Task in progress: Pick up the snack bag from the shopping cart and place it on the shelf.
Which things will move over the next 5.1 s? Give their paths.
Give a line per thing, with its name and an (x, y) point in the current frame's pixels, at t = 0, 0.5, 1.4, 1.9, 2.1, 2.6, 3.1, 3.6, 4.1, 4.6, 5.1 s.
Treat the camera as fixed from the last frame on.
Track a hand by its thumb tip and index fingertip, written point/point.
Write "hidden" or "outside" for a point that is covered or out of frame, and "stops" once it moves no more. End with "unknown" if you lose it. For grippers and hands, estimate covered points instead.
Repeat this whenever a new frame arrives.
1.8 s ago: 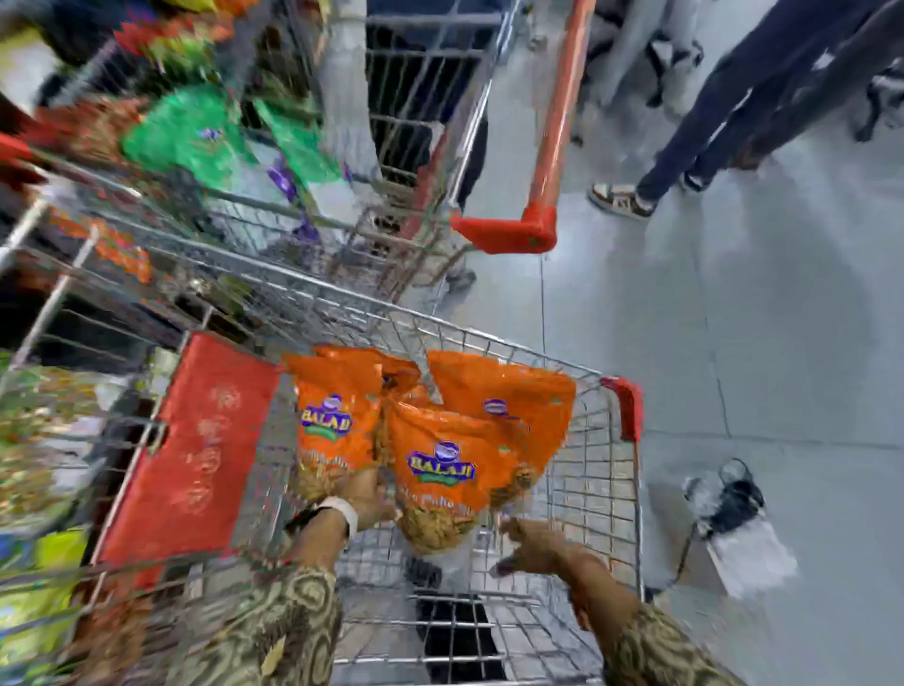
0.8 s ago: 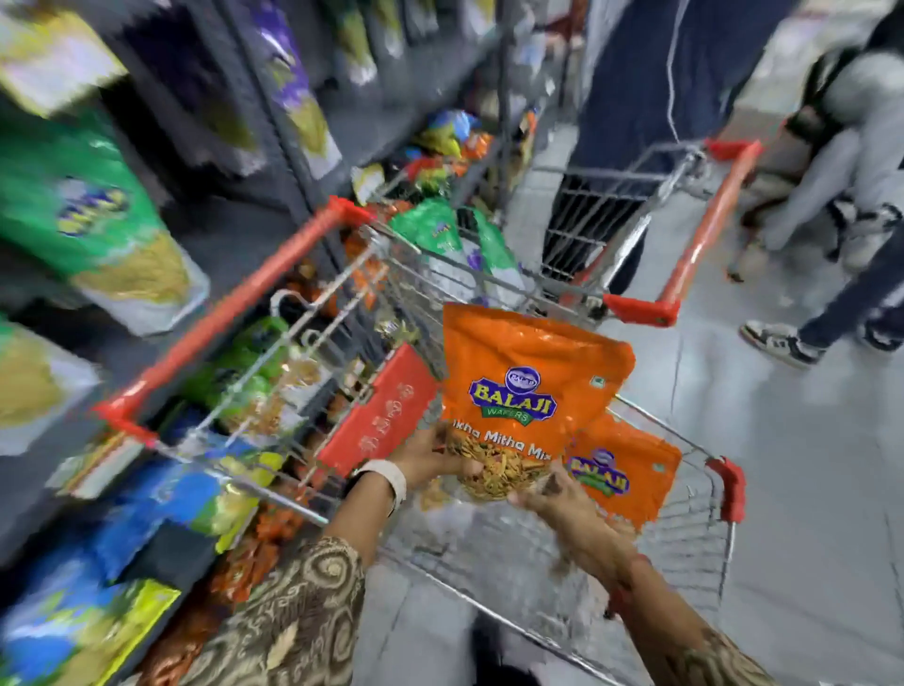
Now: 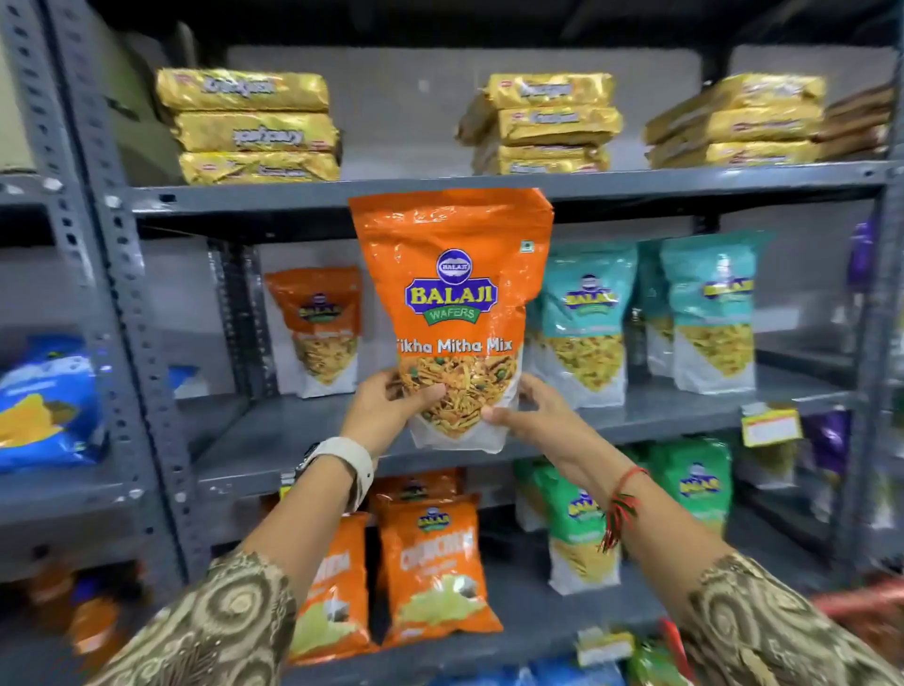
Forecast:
orange Balaji snack bag: (452, 320) (280, 334) (266, 333) hidden hidden hidden hidden hidden (272, 346) stops
orange Balaji snack bag: outside outside outside outside outside outside outside outside (749, 351) (457, 327) (475, 333)
left hand: (444, 388)/(430, 373) (295, 365)/(275, 370) (303, 319)/(264, 310) (650, 375)/(615, 368) outside/(870, 527) outside outside outside (656, 378)/(644, 382) (411, 340)/(409, 361) (447, 341)/(443, 351)
right hand: (480, 415)/(487, 386) (316, 385)/(314, 368) (341, 340)/(361, 324) (693, 361)/(710, 338) outside outside outside outside (690, 460)/(714, 428) (453, 386)/(458, 377) (472, 369)/(483, 362)

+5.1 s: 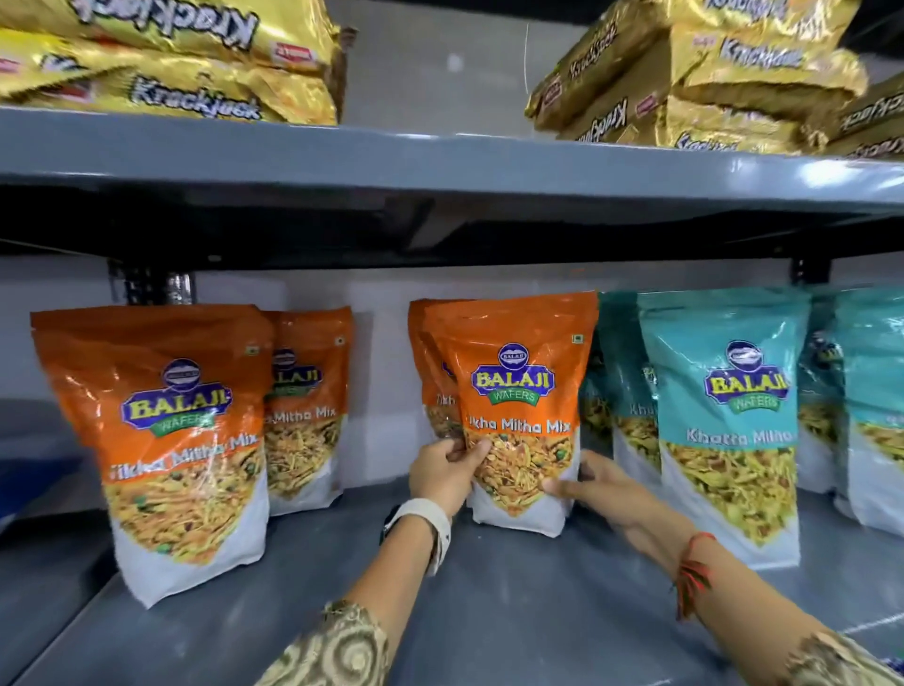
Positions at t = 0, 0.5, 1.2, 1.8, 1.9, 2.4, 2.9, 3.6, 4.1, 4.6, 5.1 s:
orange Balaji snack bag: hidden hidden hidden hidden hidden hidden hidden (460, 480) (361, 434) (355, 445) (353, 450)
left hand: (495, 440)/(482, 451) (536, 431)/(506, 411) unknown
right hand: (536, 490)/(543, 469) (588, 461)/(634, 411) unknown

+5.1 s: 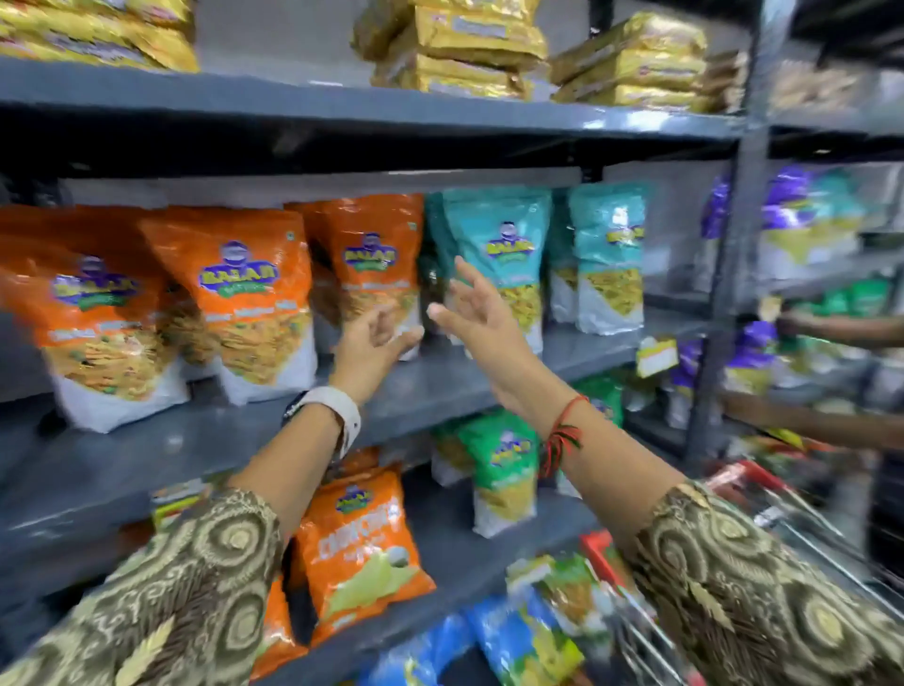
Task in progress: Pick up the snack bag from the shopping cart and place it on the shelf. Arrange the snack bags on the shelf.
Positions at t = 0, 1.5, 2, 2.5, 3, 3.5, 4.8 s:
orange Balaji snack bag: hidden outside (891, 578) (638, 290) (471, 290) stops
left hand: (425, 334)/(398, 310) outside (889, 662)/(850, 598) (609, 391)/(570, 344) (461, 349)/(439, 316) (456, 347)/(435, 318) (109, 313)/(47, 318)
right hand: (429, 316)/(451, 267) outside outside (630, 417)/(649, 353) (478, 366)/(495, 313) (471, 357)/(490, 320) (145, 289)/(207, 235)

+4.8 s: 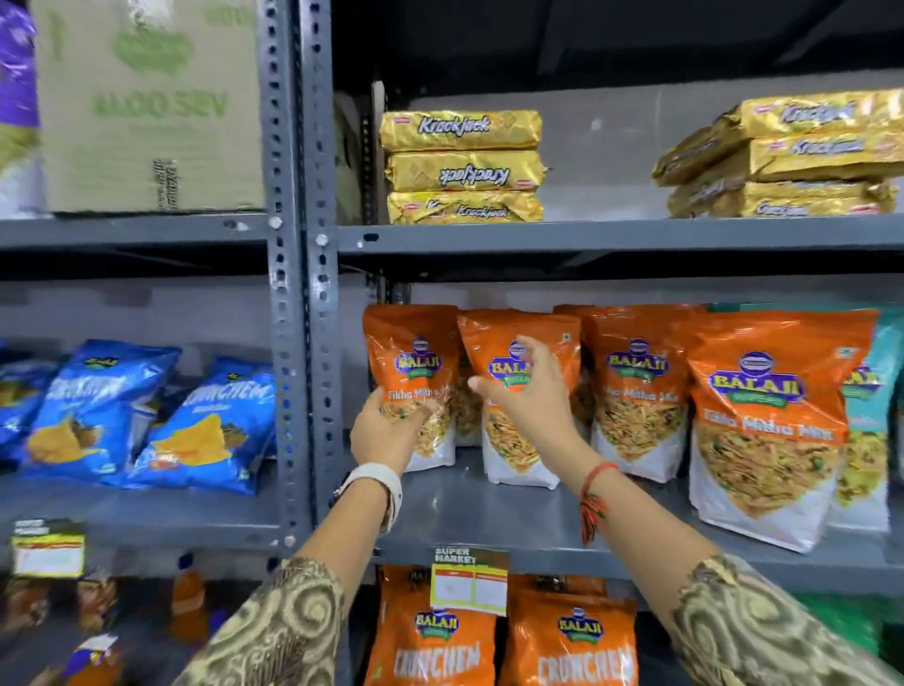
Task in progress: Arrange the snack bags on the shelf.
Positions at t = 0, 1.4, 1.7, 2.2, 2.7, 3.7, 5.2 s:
orange Balaji snack bag: (412, 382) (447, 379) (495, 319) stops
orange Balaji snack bag: (638, 392) (638, 392) (638, 392) (638, 392) (638, 392) (638, 392) (606, 378)
orange Balaji snack bag: (520, 396) (520, 396) (520, 396) (520, 398) (477, 378) (454, 406) (469, 405)
left hand: (443, 394)/(402, 388) (427, 416)/(430, 416) (474, 386)/(466, 389) (531, 436)/(503, 426) (484, 426)/(456, 413) (462, 450)/(433, 438) (612, 435)/(585, 427)
right hand: (473, 381)/(517, 340) (444, 448)/(454, 419) (533, 398)/(562, 387) (544, 466)/(546, 441) (501, 459)/(501, 431) (477, 482)/(482, 455) (625, 429)/(637, 411)

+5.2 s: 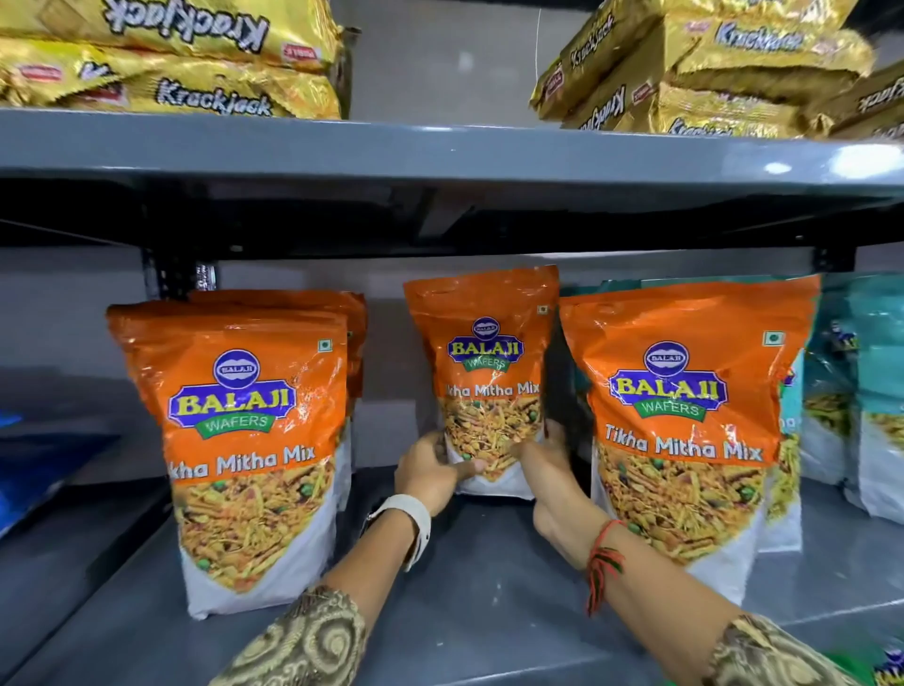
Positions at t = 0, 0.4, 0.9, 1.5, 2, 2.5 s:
orange Balaji snack bag: (487, 382) (480, 398) (482, 398) (484, 402) (484, 402) hidden
orange Balaji snack bag: (681, 438) (681, 438) (681, 438) (661, 429) (602, 397) (487, 430)
left hand: (494, 464)/(463, 449) (486, 479)/(445, 458) (487, 459)/(446, 430) (685, 571)/(626, 480) (626, 534)/(573, 466) (530, 559)/(472, 497)
right hand: (511, 449)/(526, 421) (505, 462)/(520, 436) (492, 460)/(524, 415) (713, 551)/(758, 494) (641, 558)/(653, 490) (534, 575)/(530, 498)

